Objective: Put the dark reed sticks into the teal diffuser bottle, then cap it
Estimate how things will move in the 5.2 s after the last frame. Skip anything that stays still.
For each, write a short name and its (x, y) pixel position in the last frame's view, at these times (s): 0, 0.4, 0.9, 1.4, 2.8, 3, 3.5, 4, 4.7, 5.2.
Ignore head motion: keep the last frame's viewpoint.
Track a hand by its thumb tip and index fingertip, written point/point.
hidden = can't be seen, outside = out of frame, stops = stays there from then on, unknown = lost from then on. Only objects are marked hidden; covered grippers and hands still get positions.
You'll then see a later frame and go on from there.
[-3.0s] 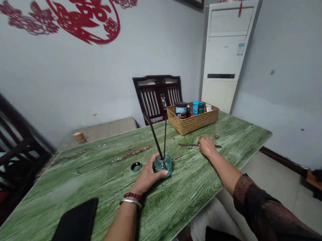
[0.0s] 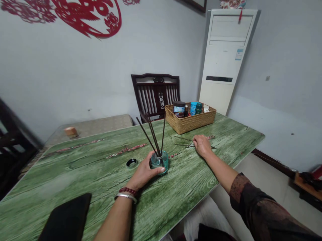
dark reed stick: (191, 140) (191, 119) (167, 125) (161, 137) (169, 136) (169, 136) hidden hidden hidden hidden
dark reed stick: (194, 146) (194, 146) (194, 146) (194, 146) (191, 124) (179, 122) (160, 135) (169, 139) (165, 139) (160, 141)
right hand: (195, 142)/(194, 142) (189, 124)/(189, 123) (165, 131)/(167, 131) (160, 145)/(161, 146) (187, 128)/(188, 127) (172, 131)/(175, 130) (159, 148)/(159, 149) (178, 145)/(179, 146) (171, 160)/(172, 160) (169, 160)/(169, 161)

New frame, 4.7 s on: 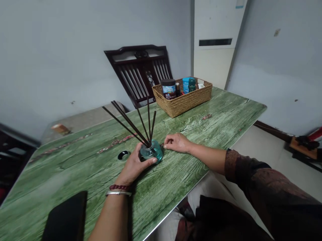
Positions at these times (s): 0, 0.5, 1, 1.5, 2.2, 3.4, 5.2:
teal glass diffuser bottle: (151, 153) (152, 151) (143, 127) (143, 119) (143, 119) (143, 122) (158, 154)
bunch of dark reed sticks: (133, 125) (132, 125) (125, 105) (126, 99) (126, 99) (125, 100) (142, 122)
left hand: (157, 157)/(151, 145) (156, 156)/(149, 144) (146, 127)/(137, 120) (138, 124)/(129, 122) (133, 148)/(122, 134) (148, 117)/(139, 113) unknown
right hand: (164, 147)/(165, 146) (163, 147)/(162, 148) (162, 147)/(161, 148) (162, 148)/(163, 147) (168, 129)/(158, 117) (159, 128)/(160, 130) (144, 142)/(145, 146)

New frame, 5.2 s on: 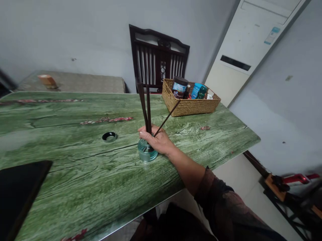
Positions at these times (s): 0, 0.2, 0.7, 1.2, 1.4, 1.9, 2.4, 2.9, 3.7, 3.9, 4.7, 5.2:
silver ring cap with black interior: (109, 137) (109, 137) (109, 137) (109, 137) (109, 137) (135, 132) (148, 141) (142, 140) (144, 141) stops
bunch of dark reed sticks: (146, 112) (147, 113) (169, 107) (178, 111) (186, 126) (189, 128) (195, 130) stops
right hand: (139, 134)/(138, 137) (140, 132)/(140, 138) (154, 118)/(149, 130) (184, 125)/(187, 129) (191, 135)/(194, 132) (193, 133)/(196, 129) (143, 164)/(141, 138) (138, 163)/(142, 141) stops

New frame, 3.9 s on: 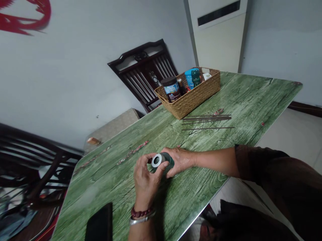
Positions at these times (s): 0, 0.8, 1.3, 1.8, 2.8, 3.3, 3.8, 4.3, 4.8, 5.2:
left hand: (164, 160)/(156, 157) (161, 167)/(160, 154) (163, 165)/(159, 160) (162, 162)/(158, 157) (156, 161)/(155, 155) (160, 167)/(163, 154) (163, 163)/(159, 157) (166, 168)/(158, 146) (163, 162)/(160, 154) (165, 161)/(158, 149)

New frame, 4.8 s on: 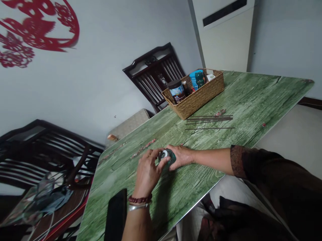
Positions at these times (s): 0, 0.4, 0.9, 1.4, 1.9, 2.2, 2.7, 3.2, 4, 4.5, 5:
teal glass diffuser bottle: (169, 158) (167, 156) (167, 154) (162, 163) (162, 163) (162, 163) (162, 163) (163, 161) (167, 156) stops
silver ring cap with black interior: (164, 155) (162, 153) (162, 152) (156, 157) (156, 157) (156, 157) (156, 157) (154, 159) (156, 155) stops
left hand: (166, 158)/(164, 150) (168, 157)/(162, 146) (166, 153)/(164, 150) (114, 189)/(129, 197) (149, 182)/(152, 196) (153, 182)/(153, 195) (140, 169)/(146, 176) (158, 162)/(156, 144) (152, 158)/(153, 144) (136, 158)/(148, 144) (138, 158)/(150, 143)
right hand: (169, 171)/(165, 153) (168, 168)/(166, 150) (168, 166)/(164, 149) (171, 135)/(180, 140) (185, 153)/(200, 156) (187, 153)/(202, 156) (178, 161)/(183, 153) (167, 171)/(160, 151) (168, 168)/(163, 152) stops

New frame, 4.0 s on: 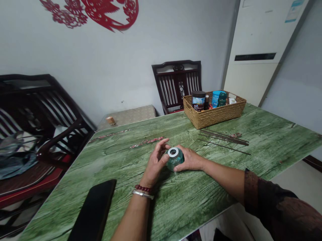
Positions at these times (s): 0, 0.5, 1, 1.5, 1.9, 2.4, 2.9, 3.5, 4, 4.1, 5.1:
silver ring cap with black interior: (173, 152) (173, 152) (173, 152) (173, 152) (173, 151) (172, 151) (173, 151) (156, 153) (156, 156) (155, 156) (149, 159)
left hand: (169, 154)/(169, 140) (153, 148)/(164, 138) (156, 148)/(167, 138) (169, 155)/(169, 139) (174, 158)/(171, 140) (170, 156)/(169, 138) (166, 153)/(167, 138) (167, 153)/(161, 144) (158, 159)/(158, 155) (158, 151)/(156, 148) (179, 166)/(176, 148)
right hand: (173, 172)/(172, 153) (174, 171)/(172, 153) (174, 171)/(172, 152) (174, 172)/(170, 151) (174, 172)/(171, 151) (174, 172)/(171, 152) (173, 172)/(172, 152) (178, 170)/(174, 156) (175, 172)/(173, 152) (173, 173)/(171, 151) (211, 133)/(209, 132)

